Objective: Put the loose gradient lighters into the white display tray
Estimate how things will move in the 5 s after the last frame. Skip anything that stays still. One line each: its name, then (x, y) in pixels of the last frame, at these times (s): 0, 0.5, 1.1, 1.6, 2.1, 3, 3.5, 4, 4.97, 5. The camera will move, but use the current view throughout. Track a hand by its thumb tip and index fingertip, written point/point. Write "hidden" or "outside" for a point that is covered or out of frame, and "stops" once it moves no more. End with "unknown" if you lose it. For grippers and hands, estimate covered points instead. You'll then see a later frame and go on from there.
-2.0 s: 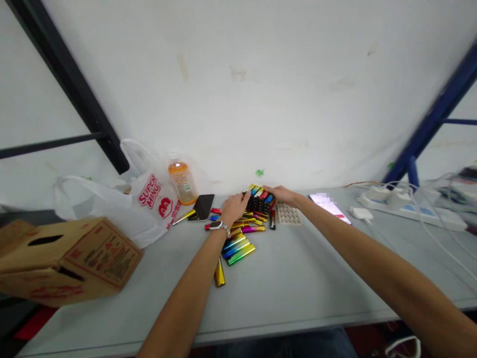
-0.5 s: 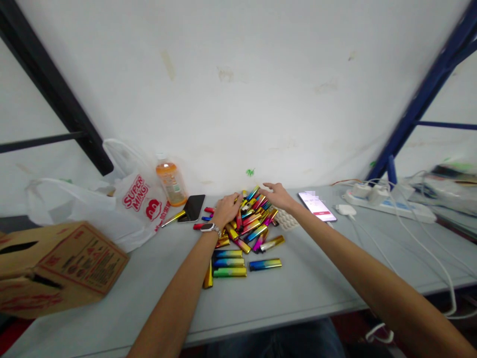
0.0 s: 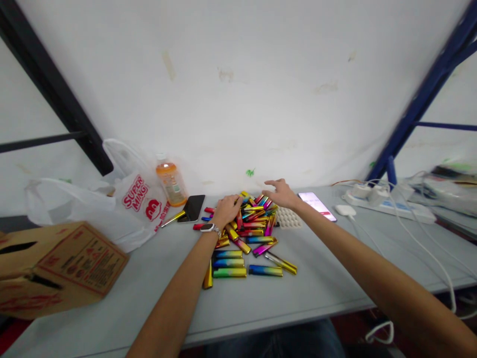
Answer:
white display tray: (265, 187) (273, 190) (282, 192) (286, 189) (278, 184) (244, 190) (244, 195) stops
white display tray: (288, 218) (288, 218) (288, 218) (288, 218) (288, 218) (288, 218) (288, 218) (288, 218) (316, 215) (315, 214)
left hand: (243, 198)/(241, 204) (243, 199)/(242, 204) (248, 193)/(251, 193) (256, 194)/(258, 197) (253, 194)/(259, 197) (225, 199)/(229, 199) (227, 202)/(230, 202) (285, 209)/(284, 209) (286, 202)/(284, 201) (284, 200)/(282, 199)
right hand: (263, 192)/(265, 183) (272, 195)/(268, 186) (281, 198)/(272, 188) (291, 196)/(280, 185) (286, 189)/(283, 180) (254, 188)/(251, 181) (257, 190)/(254, 186) (304, 208)/(298, 201) (303, 203)/(301, 203) (303, 202)/(301, 202)

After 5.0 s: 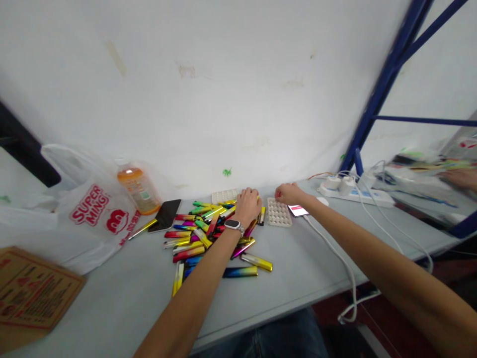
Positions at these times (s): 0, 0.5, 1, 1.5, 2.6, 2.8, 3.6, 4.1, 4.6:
white display tray: (279, 213) (261, 184) (245, 194) (232, 195) (220, 199) stops
silver-gold gradient lighter: (142, 230) (142, 230) (142, 230) (142, 230) (142, 230) (138, 234) (207, 201) (227, 201) (235, 205)
left hand: (259, 199)/(258, 197) (243, 201)/(248, 201) (228, 200)/(231, 200) (219, 203)/(220, 206) (122, 244)/(137, 234) (120, 242)/(135, 232) (206, 201)/(202, 198) (214, 209)/(217, 207) (215, 216)/(218, 216)
right hand: (279, 199)/(277, 199) (272, 185)/(271, 185) (258, 187)/(260, 186) (244, 193)/(247, 193) (145, 231)/(141, 227) (140, 236)/(138, 229) (208, 208)/(208, 203) (219, 206)/(228, 213) (226, 202)/(237, 216)

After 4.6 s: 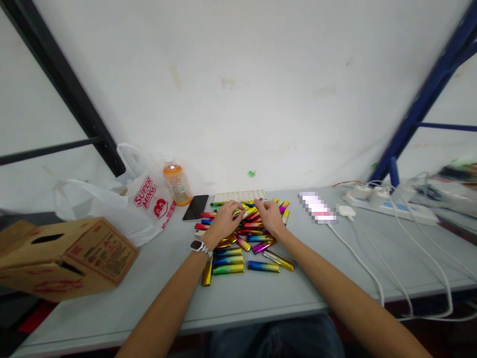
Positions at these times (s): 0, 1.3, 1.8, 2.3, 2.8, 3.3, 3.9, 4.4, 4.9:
silver-gold gradient lighter: (261, 203) (256, 202) (260, 200) (244, 193) (235, 186) stops
silver-gold gradient lighter: hidden hidden hidden hidden (229, 212) (228, 205) (222, 199) stops
left hand: (243, 212)/(245, 212) (239, 215)/(238, 212) (241, 221)/(239, 216) (240, 222)/(240, 220) (237, 215)/(235, 215) (233, 205)/(234, 206) (224, 197)/(224, 198) (222, 192)/(222, 194) (218, 189)/(217, 192)
right hand: (255, 199)/(264, 214) (249, 203)/(255, 205) (253, 199)/(251, 194) (241, 178)/(237, 186) (235, 184)/(233, 181) (234, 184)/(235, 184) (239, 187)/(233, 180) (238, 183)/(235, 181) (240, 189)/(233, 182)

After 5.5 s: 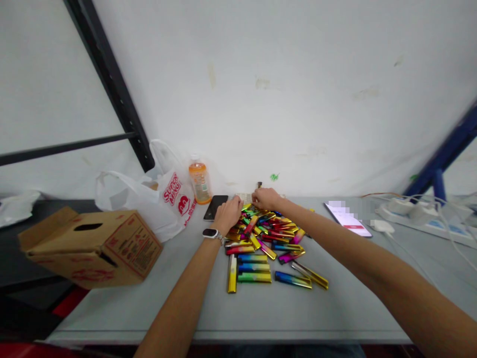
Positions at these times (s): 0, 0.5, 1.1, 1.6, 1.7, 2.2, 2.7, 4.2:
silver-gold gradient lighter: (245, 207) (248, 209) (272, 196) (289, 209) (290, 209) (288, 210) (293, 207) (268, 191)
left hand: (242, 203)/(239, 205) (249, 206)/(245, 208) (269, 194)/(266, 193) (267, 204)/(270, 203) (254, 208)/(256, 205) (252, 211)/(255, 206) (260, 210)/(258, 212) (245, 213)/(246, 211)
right hand: (254, 203)/(255, 202) (255, 204)/(256, 202) (279, 193)/(272, 202) (290, 195)/(285, 218) (291, 195)/(287, 217) (286, 199)/(284, 217) (291, 196)/(290, 216) (262, 192)/(262, 196)

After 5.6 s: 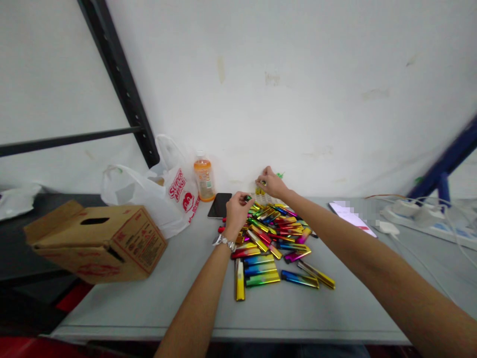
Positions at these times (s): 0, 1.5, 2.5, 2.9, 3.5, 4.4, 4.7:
green-gold gradient lighter: (246, 199) (293, 207) (292, 203) (285, 193) (265, 188) stops
gold gradient lighter: hidden (266, 214) (261, 214) (261, 214) (261, 216) (264, 202) (267, 200)
left hand: (254, 200)/(250, 198) (274, 216)/(270, 216) (268, 215)/(266, 214) (266, 217)/(264, 215) (265, 218)/(261, 216) (266, 203)/(261, 202) (269, 199)/(262, 196)
right hand: (258, 183)/(258, 183) (286, 202)/(289, 213) (286, 200)/(289, 203) (279, 193)/(276, 188) (265, 185)/(263, 185) (264, 188)/(261, 181) (278, 184)/(271, 189)

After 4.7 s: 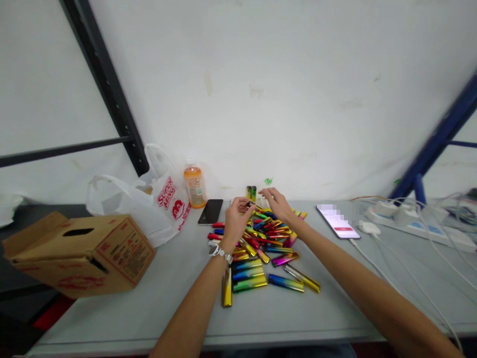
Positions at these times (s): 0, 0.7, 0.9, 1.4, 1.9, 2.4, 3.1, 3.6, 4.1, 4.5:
gold gradient lighter: (254, 206) (273, 209) (275, 211) (279, 213) (276, 212) (269, 210) (266, 214) (246, 195) (243, 196) (243, 195)
left hand: (255, 205)/(249, 202) (254, 208)/(255, 205) (253, 215)/(253, 217) (252, 219)/(250, 217) (250, 220)/(248, 216) (249, 220)/(248, 216) (249, 220)/(249, 216) (246, 221)/(247, 216) (245, 221)/(246, 216) (244, 214)/(245, 209)
right hand: (264, 190)/(259, 195) (271, 205)/(274, 219) (271, 212)/(275, 222) (271, 209)/(277, 222) (267, 210)/(271, 211) (263, 209)/(264, 215) (257, 213)/(255, 215) (243, 188)/(242, 189) stops

